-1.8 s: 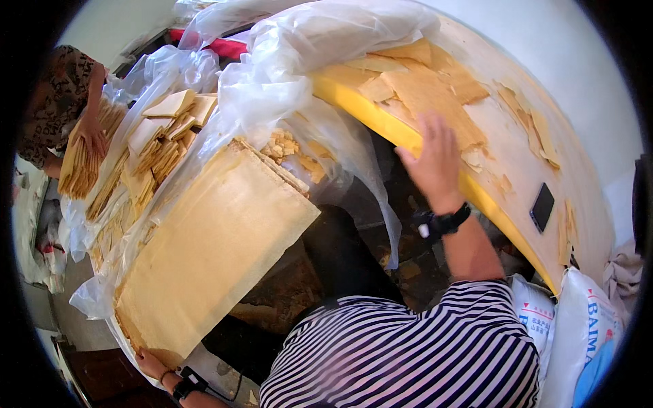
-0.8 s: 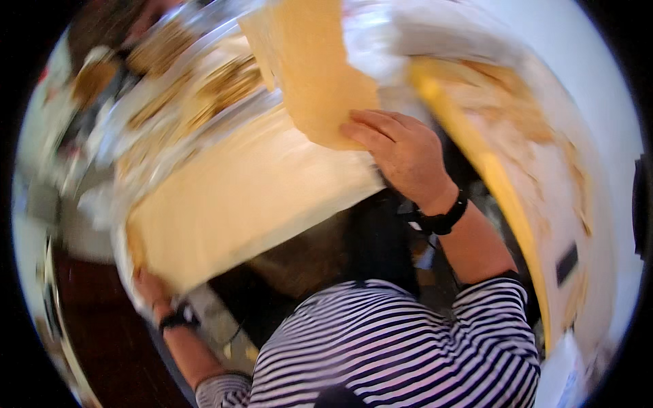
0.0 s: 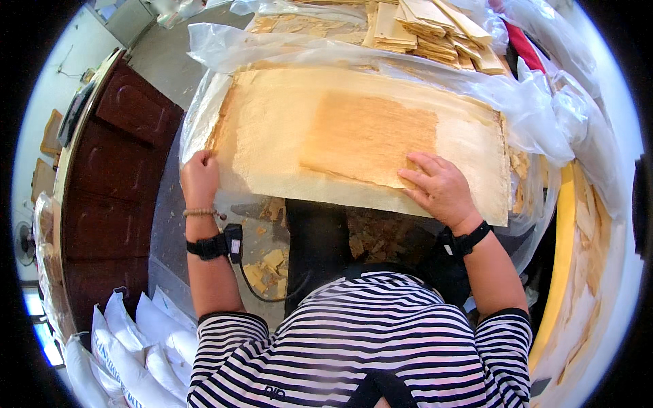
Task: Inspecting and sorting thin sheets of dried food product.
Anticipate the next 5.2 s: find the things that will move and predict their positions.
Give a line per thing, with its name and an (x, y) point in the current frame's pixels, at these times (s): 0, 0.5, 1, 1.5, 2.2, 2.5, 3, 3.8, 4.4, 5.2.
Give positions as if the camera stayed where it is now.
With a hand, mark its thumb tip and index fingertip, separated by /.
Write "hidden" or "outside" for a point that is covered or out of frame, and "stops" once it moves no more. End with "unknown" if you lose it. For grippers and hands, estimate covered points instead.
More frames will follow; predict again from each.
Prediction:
large pale tofu skin sheet: (352, 141) (396, 126) (410, 145) (413, 146) (414, 155) (411, 150) (403, 156) (357, 113) (354, 124) (363, 141)
rectangular golden tofu skin scrap: (369, 140) (398, 142) hidden hidden hidden hidden hidden hidden hidden hidden
left hand: (209, 153)/(206, 149) (362, 113)/(359, 111) (399, 135)/(394, 109) (368, 150)/(360, 115) (313, 156)/(297, 134) (293, 117)/(284, 90) (381, 196)/(394, 182) (371, 176)/(357, 134) (326, 171)/(345, 154) (325, 136)/(304, 108)
right hand: (411, 188)/(405, 171) (415, 169)/(409, 160) (427, 144)/(424, 153) (435, 146)/(439, 149) (489, 227)/(473, 228) (474, 219)/(460, 218) (438, 239)/(424, 228) (380, 166)/(382, 132) (412, 163)/(404, 135) (412, 131)/(423, 136)

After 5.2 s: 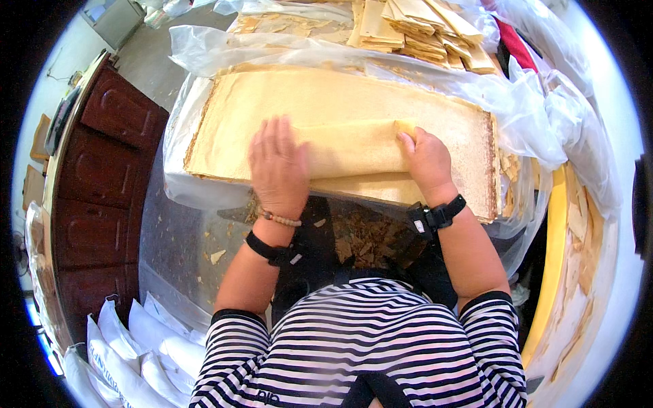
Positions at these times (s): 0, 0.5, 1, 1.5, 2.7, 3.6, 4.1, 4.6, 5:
large pale tofu skin sheet: (347, 148) (350, 152) (335, 4) (344, 20) stops
large pale tofu skin sheet: (332, 104) (332, 104) (332, 104) (332, 104) (332, 104) (409, 135) (405, 136) (396, 117) (328, 75)
left hand: (308, 142)/(286, 113) (345, 174)/(345, 138) (302, 33)/(305, 12) (427, 158)/(440, 137) (445, 206)/(450, 195) (452, 165)/(450, 160) (446, 171)/(453, 162) (417, 100)/(412, 96) (324, 40)/(324, 37)
right hand: (399, 135)/(411, 139) (361, 170)/(367, 133) (415, 189)/(434, 153) (430, 192)/(433, 175) (480, 229)/(465, 219) (466, 179)/(464, 160) (465, 170)/(463, 157) (466, 172)/(454, 165) (470, 174)/(456, 171)

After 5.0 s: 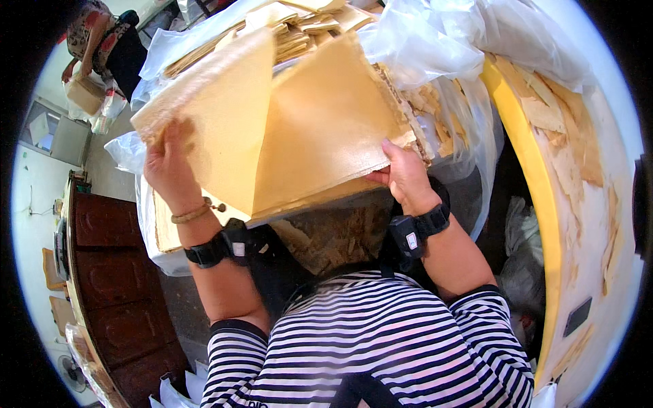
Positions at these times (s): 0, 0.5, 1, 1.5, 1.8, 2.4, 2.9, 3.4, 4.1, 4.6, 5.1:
large pale tofu skin sheet: (219, 128) (284, 109) (265, 152) (225, 151) (154, 171) (238, 163) (263, 173) (269, 175) (303, 166) (270, 153) (281, 153)
large pale tofu skin sheet: (326, 128) (321, 134) (315, 142) (307, 151) stops
left hand: (171, 124)/(175, 118) (325, 147)/(328, 131) (323, 212)/(309, 189) (289, 188)/(271, 171) (218, 171)/(224, 161) (170, 209)/(178, 194) (166, 195)/(179, 183) (164, 195)/(169, 191) (174, 238)/(180, 230) (155, 243)/(150, 245) (169, 220)/(159, 212)
right hand: (383, 136)/(371, 141) (351, 165)/(333, 156) (314, 123)/(310, 145) (201, 88)/(210, 99) (127, 18)/(137, 36) (382, 105)/(373, 100) (438, 108)/(429, 106) (437, 154)/(427, 150) (446, 153)/(432, 140) (439, 170)/(442, 158) (567, 180)/(566, 172)

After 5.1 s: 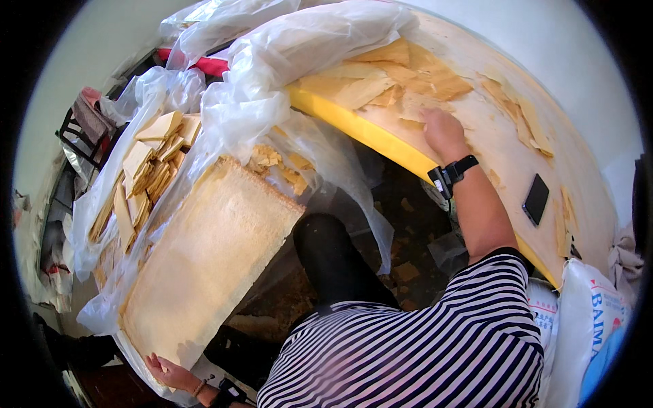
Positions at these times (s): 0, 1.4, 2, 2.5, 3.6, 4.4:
large pale tofu skin sheet: (204, 265) (182, 299) (182, 299) (182, 299) (164, 332) (203, 263)
ragged golden tofu skin scrap: (421, 107) (227, 296) (221, 247) (195, 278) (186, 292) hidden
left hand: (155, 358)/(145, 356) (198, 315)/(207, 298) (235, 325)/(228, 309) (187, 310)/(181, 299) (156, 340)/(153, 341) (201, 297)/(187, 282)
right hand: (429, 118)/(424, 113) (238, 267)/(252, 270) (232, 222)/(231, 224) (213, 301)/(220, 310) (210, 287)/(194, 274) (211, 282)/(197, 267)

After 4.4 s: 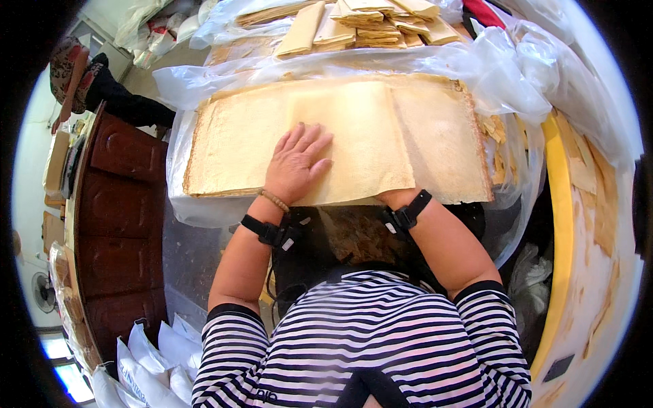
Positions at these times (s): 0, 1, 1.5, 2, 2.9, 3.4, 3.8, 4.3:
large pale tofu skin sheet: (383, 141) (373, 148) (326, 118) (319, 130) (320, 166) (327, 165) (326, 153) (343, 140)
left hand: (327, 158)/(327, 133) (303, 179)/(324, 158) (310, 157)/(323, 155) (302, 158)/(304, 160) (282, 213)/(295, 204) (291, 201)/(302, 188) (288, 148)/(278, 141) (359, 173)/(345, 127)
right hand: (352, 157)/(350, 132) (449, 204)/(432, 207) (411, 194)/(395, 174) (349, 163)/(343, 136) (408, 177)/(385, 166) (402, 172)/(392, 163) (390, 117)/(403, 121) (391, 117)/(406, 107)

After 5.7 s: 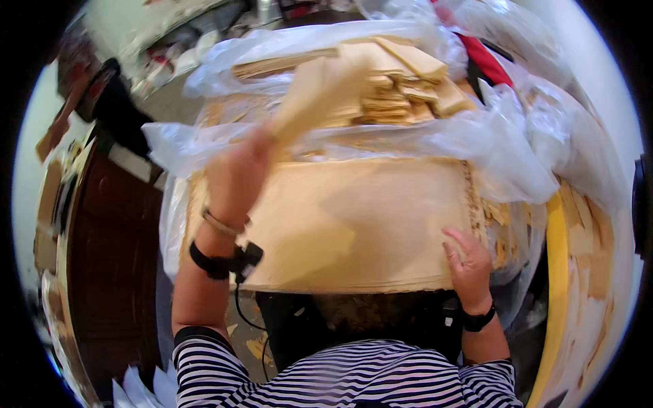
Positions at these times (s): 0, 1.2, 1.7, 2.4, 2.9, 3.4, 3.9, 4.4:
large pale tofu skin sheet: (318, 100) (334, 116) stops
large pale tofu skin sheet: (342, 224) (342, 224) (354, 215) (346, 217) (347, 217) (348, 217) (346, 219) (343, 210)
left hand: (265, 144)/(261, 143) (409, 259)/(414, 246) (417, 256)/(426, 239) (439, 253)/(439, 238) (439, 245)/(436, 239) (443, 242)/(437, 238) (439, 229)/(435, 226) (419, 211)/(414, 205)
right hand: (446, 244)/(448, 232) (466, 283)/(449, 265) (461, 260)/(447, 259) (455, 246)/(445, 244) (452, 247)/(451, 244) (450, 242)/(448, 238) (456, 238)/(455, 233) (450, 231)/(447, 227)

